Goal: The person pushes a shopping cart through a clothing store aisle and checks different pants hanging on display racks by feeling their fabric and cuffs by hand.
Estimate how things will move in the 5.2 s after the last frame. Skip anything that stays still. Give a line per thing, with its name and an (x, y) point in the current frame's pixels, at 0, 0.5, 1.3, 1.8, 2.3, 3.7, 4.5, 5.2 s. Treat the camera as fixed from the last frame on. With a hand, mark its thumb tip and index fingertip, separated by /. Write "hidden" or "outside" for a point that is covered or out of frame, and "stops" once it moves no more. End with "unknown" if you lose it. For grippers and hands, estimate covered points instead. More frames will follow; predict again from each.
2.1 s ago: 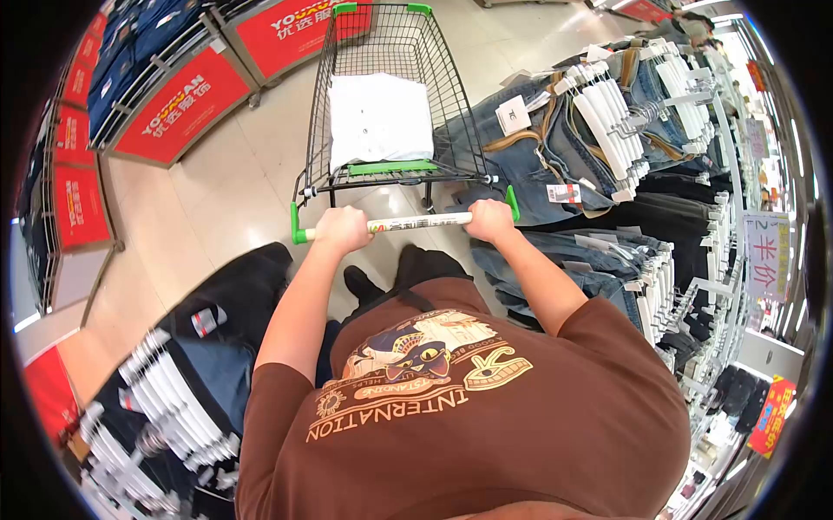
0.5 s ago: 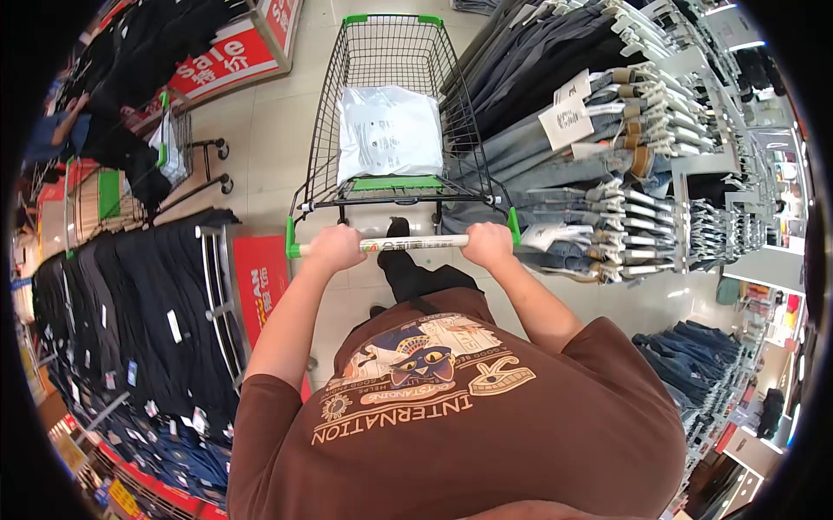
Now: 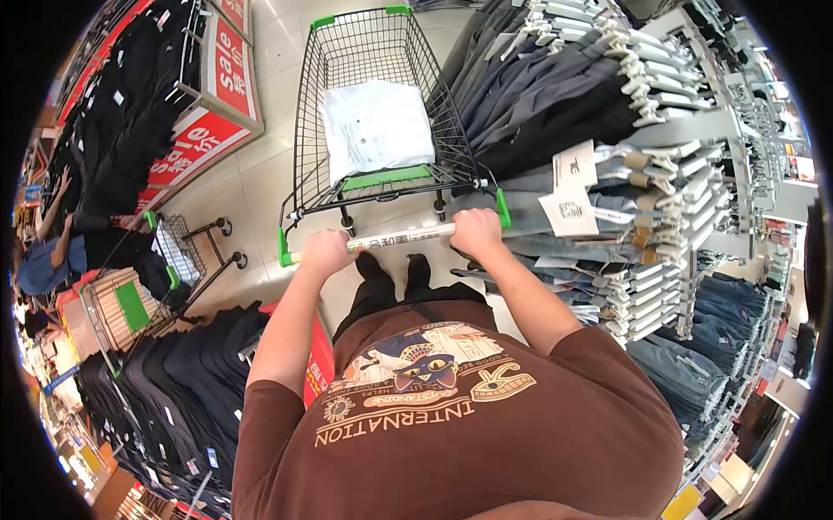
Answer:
wire shopping cart with green trim: (377, 130) (364, 73) (386, 0) outside outside outside outside outside
left hand: (355, 253)/(342, 249) (316, 154)/(309, 151) (295, 33)/(292, 31) outside outside outside outside outside
right hand: (459, 231)/(462, 231) (421, 146)/(425, 148) (363, 50)/(375, 57) outside/(401, 4) outside outside outside outside

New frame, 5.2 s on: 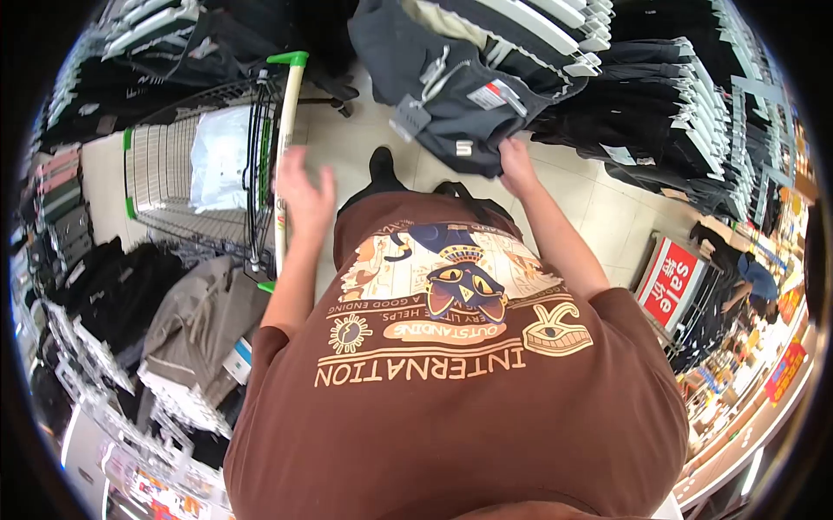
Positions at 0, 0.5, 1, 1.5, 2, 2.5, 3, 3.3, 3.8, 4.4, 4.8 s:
wire shopping cart with green trim: (219, 169) (208, 151) (208, 151) (208, 151) (208, 151) (208, 151) (208, 151) (208, 151) (208, 151) (201, 167) (172, 184)
gray drawstring pants with small white logo: (449, 104) (468, 108) (457, 98) (472, 117) (512, 117) (504, 130) (512, 153) (492, 110) (461, 95) (411, 62) (411, 62)
left hand: (327, 167)/(300, 147) (486, 167)/(490, 153) (434, 80)/(477, 85) (414, 111)/(405, 121) (554, 218)/(563, 179) (532, 136)/(570, 152) (535, 166)/(566, 177) (517, 170)/(529, 159) (490, 186)/(495, 157) (277, 199)/(268, 214) (238, 234)/(231, 246)
right hand: (496, 135)/(481, 134) (532, 119)/(510, 105) (509, 215)/(514, 211) (589, 220)/(582, 210) (556, 196)/(569, 149) (587, 181)/(575, 162) (611, 200)/(592, 191) (562, 202)/(561, 197) (531, 193)/(527, 181) (480, 180)/(482, 175) (432, 143)/(435, 149)

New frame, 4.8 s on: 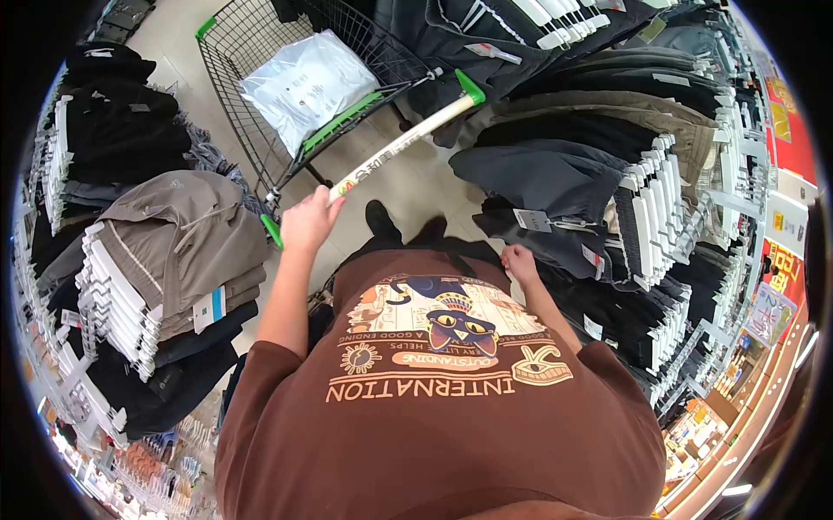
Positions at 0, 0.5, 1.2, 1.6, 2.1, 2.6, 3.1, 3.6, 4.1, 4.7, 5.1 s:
wire shopping cart with green trim: (312, 91) (292, 57) (260, 2) outside stops
dark gray jogger pants with white lettering: (475, 58) (465, 56) (436, 66) (410, 47) (421, 50) (412, 73) (445, 32) (449, 30) (445, 35) (444, 47) (452, 39)
left hand: (342, 200)/(321, 202) (271, 164)/(253, 169) (299, 56)/(288, 46) (378, 90)/(392, 99) (415, 42)/(435, 56) (392, 44)/(400, 60) (421, 120)/(449, 99) (438, 91)/(433, 94) (421, 83)/(414, 82) (426, 56)/(442, 82) (426, 64)/(450, 83)
right hand: (505, 248)/(501, 253) (493, 86)/(515, 76) (460, 95)/(449, 100) (438, 51)/(427, 47) (391, 151)/(396, 147) (439, 248)/(445, 247) (447, 102)/(452, 102) (441, 92)/(443, 102) (450, 110)/(449, 114) (476, 117)/(468, 110) (482, 115)/(473, 113)

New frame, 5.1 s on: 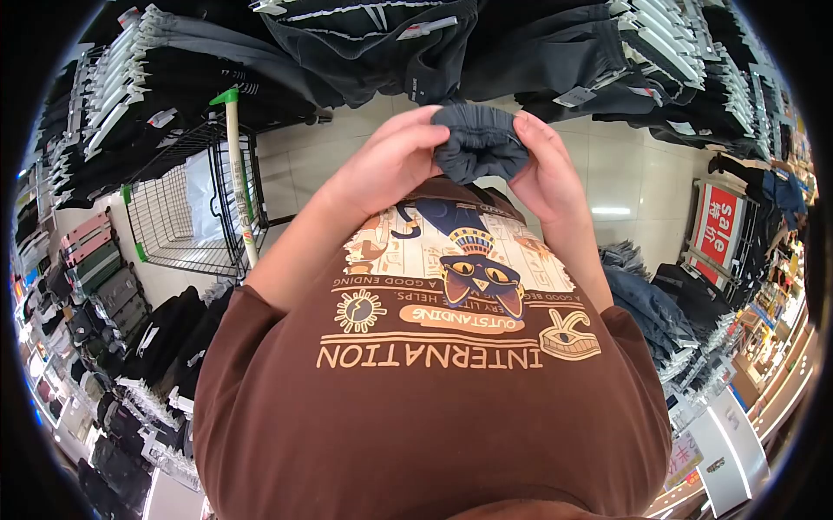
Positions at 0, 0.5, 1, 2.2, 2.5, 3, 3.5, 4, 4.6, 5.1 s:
wire shopping cart with green trim: (198, 198) (198, 198) (198, 198) (178, 224) (167, 221) (161, 225) (143, 240) (130, 234) stops
dark gray jogger pants with white lettering: (427, 84) (414, 72) (402, 79) (333, 93) (333, 93) hidden hidden hidden hidden hidden
black jogger pants with white logo: hidden hidden hidden (170, 122) (170, 122) (174, 119) (199, 128) (146, 172) (155, 152) (139, 172)
left hand: (442, 130)/(468, 119) (406, 139)/(406, 124) (453, 152)/(447, 126) (263, 224)/(257, 236) (244, 237)/(238, 249) (212, 254)/(210, 273) (186, 257)/(182, 260) (204, 194)/(224, 175) (186, 152)/(194, 145) (164, 154)/(193, 143)
right hand: (514, 119)/(507, 123) (511, 145)/(510, 112) (466, 121)/(468, 133) (430, 130)/(443, 128) (379, 117)/(388, 119) (216, 96)/(222, 76) (237, 136)/(252, 121) (173, 149)/(186, 142) (223, 167)/(229, 155) (182, 162)/(191, 147)

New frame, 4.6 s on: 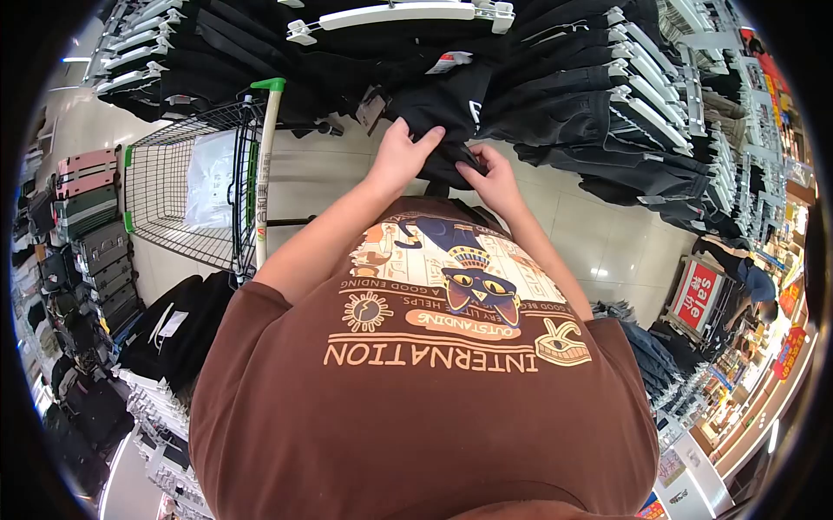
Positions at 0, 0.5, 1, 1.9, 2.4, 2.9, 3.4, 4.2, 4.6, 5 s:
black jogger pants with white logo: (436, 110) (441, 125) (452, 119) (462, 125) (469, 112) (466, 113) (461, 111) (480, 139) (484, 140) (497, 154)
left hand: (445, 130)/(438, 125) (402, 112)/(443, 123) (429, 105)/(455, 106) (438, 143)/(442, 145) (479, 173)/(475, 164) (483, 170)/(484, 160) (471, 155)/(477, 142) (444, 146)/(470, 146) (485, 147)/(496, 159) (493, 180)/(499, 170)
right hand: (458, 166)/(461, 156) (474, 148)/(463, 132) (459, 176)/(452, 154) (503, 174)/(493, 198) (481, 190)/(471, 160) (495, 164)/(487, 199) (469, 181)/(483, 189) (556, 134)/(538, 133) (488, 182)/(481, 165) (547, 164)/(545, 150)

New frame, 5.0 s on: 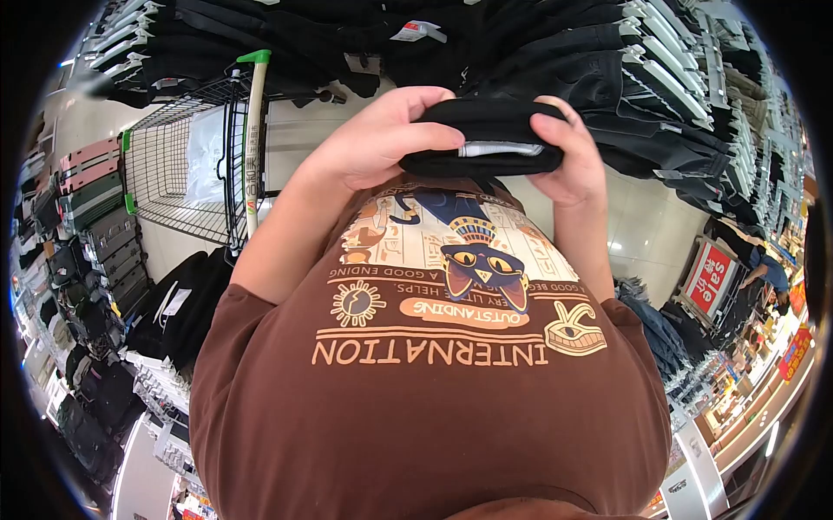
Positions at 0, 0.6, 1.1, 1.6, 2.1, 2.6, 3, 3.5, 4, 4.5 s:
wire shopping cart with green trim: (198, 159) (198, 159) (198, 159) (187, 172) (181, 176) (162, 169) (141, 177) (113, 179) (105, 173) (103, 167)
black jogger pants with white logo: (449, 97) (403, 79) (353, 68) (389, 75) (392, 55) hidden hidden hidden hidden hidden
black sweatpants with white drawstring: hidden hidden (159, 90) (159, 90) (159, 90) (165, 77) (159, 83) (136, 101) (174, 99) (128, 121)
left hand: (463, 135)/(474, 125) (458, 138)/(441, 128) (413, 148)/(414, 134) (266, 200)/(258, 212) (269, 189)/(262, 206) (219, 229)/(215, 246) (189, 201)/(187, 223) (157, 179)/(160, 199) (138, 170)/(128, 170) (187, 124)/(215, 126)
right hand: (535, 118)/(533, 103) (464, 149)/(467, 119) (440, 143)/(435, 126) (419, 133)/(417, 120) (300, 78)/(309, 71) (243, 50)/(256, 20) (239, 37)/(245, 32) (226, 62)/(241, 45) (226, 98)/(240, 92) (186, 64)/(187, 74)

